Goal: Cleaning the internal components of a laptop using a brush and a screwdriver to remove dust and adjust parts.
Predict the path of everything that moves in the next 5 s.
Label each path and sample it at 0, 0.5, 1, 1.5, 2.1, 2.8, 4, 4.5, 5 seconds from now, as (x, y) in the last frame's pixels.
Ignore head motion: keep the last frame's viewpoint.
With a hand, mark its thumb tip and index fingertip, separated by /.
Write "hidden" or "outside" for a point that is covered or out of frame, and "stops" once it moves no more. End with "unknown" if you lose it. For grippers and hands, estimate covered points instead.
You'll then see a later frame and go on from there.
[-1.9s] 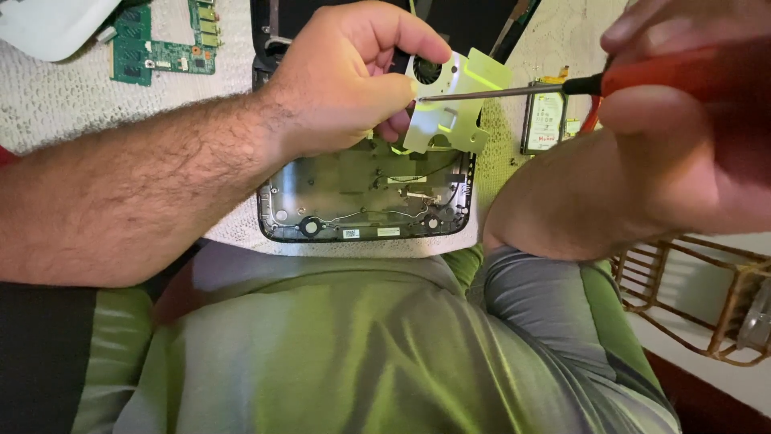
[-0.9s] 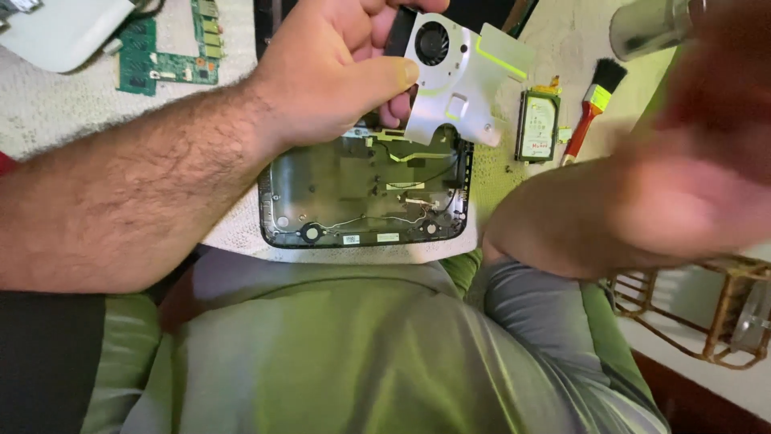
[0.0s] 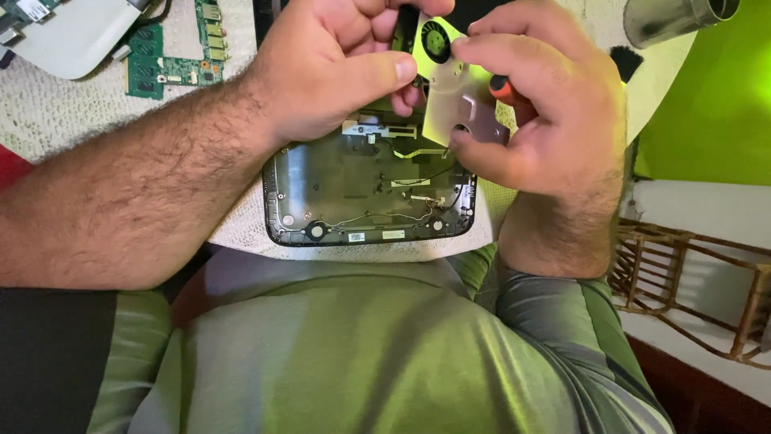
orange-handled screwdriver: (506, 92) (486, 107) (620, 145) (544, 159) (544, 164) (554, 167) (419, 189) (458, 186) (558, 176)
metal heatsink plate with cooling fan: (458, 84) (438, 89) (402, 176) (388, 177) (393, 175) (395, 177) (384, 182) stops
left hand: (415, 66)/(446, 11) (417, 69)/(437, 44) (394, 143)/(424, 128) (376, 148)/(396, 136) (389, 153)/(411, 149) (391, 163)/(412, 143) (372, 173)/(401, 142) (371, 173)/(400, 140) (374, 169)/(405, 137)
right hand: (459, 124)/(457, 50) (433, 130)/(453, 55) (728, 162)/(638, 135) (594, 127)/(545, 123) (510, 141)/(510, 142) (484, 173)/(506, 168) (549, 174)/(565, 171) unknown

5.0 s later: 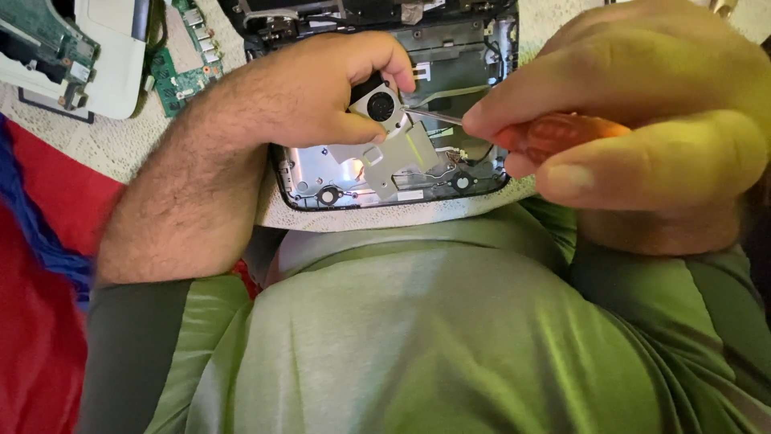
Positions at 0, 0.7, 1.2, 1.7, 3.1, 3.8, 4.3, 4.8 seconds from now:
orange-handled screwdriver: (506, 133) (497, 148) (502, 158) outside (513, 60) stops
metal heatsink plate with cooling fan: (393, 142) (393, 141) (395, 139) (395, 147) (353, 178) (316, 134) (309, 136) (304, 134)
left hand: (379, 134)/(411, 85) (381, 135)/(410, 86) (380, 136)/(409, 85) (397, 113)/(412, 93) (318, 163)/(339, 172) (279, 188)/(245, 149) (249, 185)/(232, 123) (261, 187)/(234, 117)
right hand: (546, 168)/(547, 186) (527, 185)/(551, 202) (478, 184)/(555, 190) outside (434, 219)/(393, 77) (362, 179)/(329, 123) (362, 180)/(341, 124) (355, 176)/(334, 125)

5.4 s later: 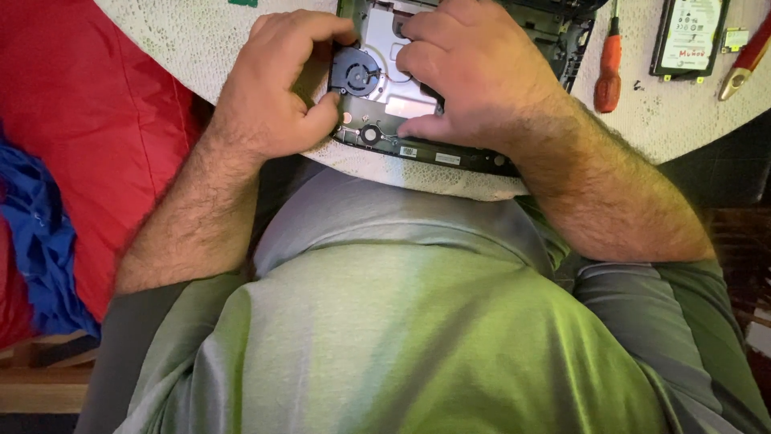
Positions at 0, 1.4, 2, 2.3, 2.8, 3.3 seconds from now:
metal heatsink plate with cooling fan: (387, 65) (392, 64) (392, 64) (392, 64) (390, 62) (401, 73)
left hand: (328, 101)/(349, 27) (335, 99)/(354, 36) (329, 84)/(340, 59) (348, 88)/(346, 45) (346, 94)/(346, 39) (341, 95)/(346, 59)
right hand: (404, 138)/(406, 64) (441, 78)/(449, 38) (443, 74)/(445, 43) (442, 77)/(444, 47) (424, 72)/(441, 47) (463, 100)/(450, 55)

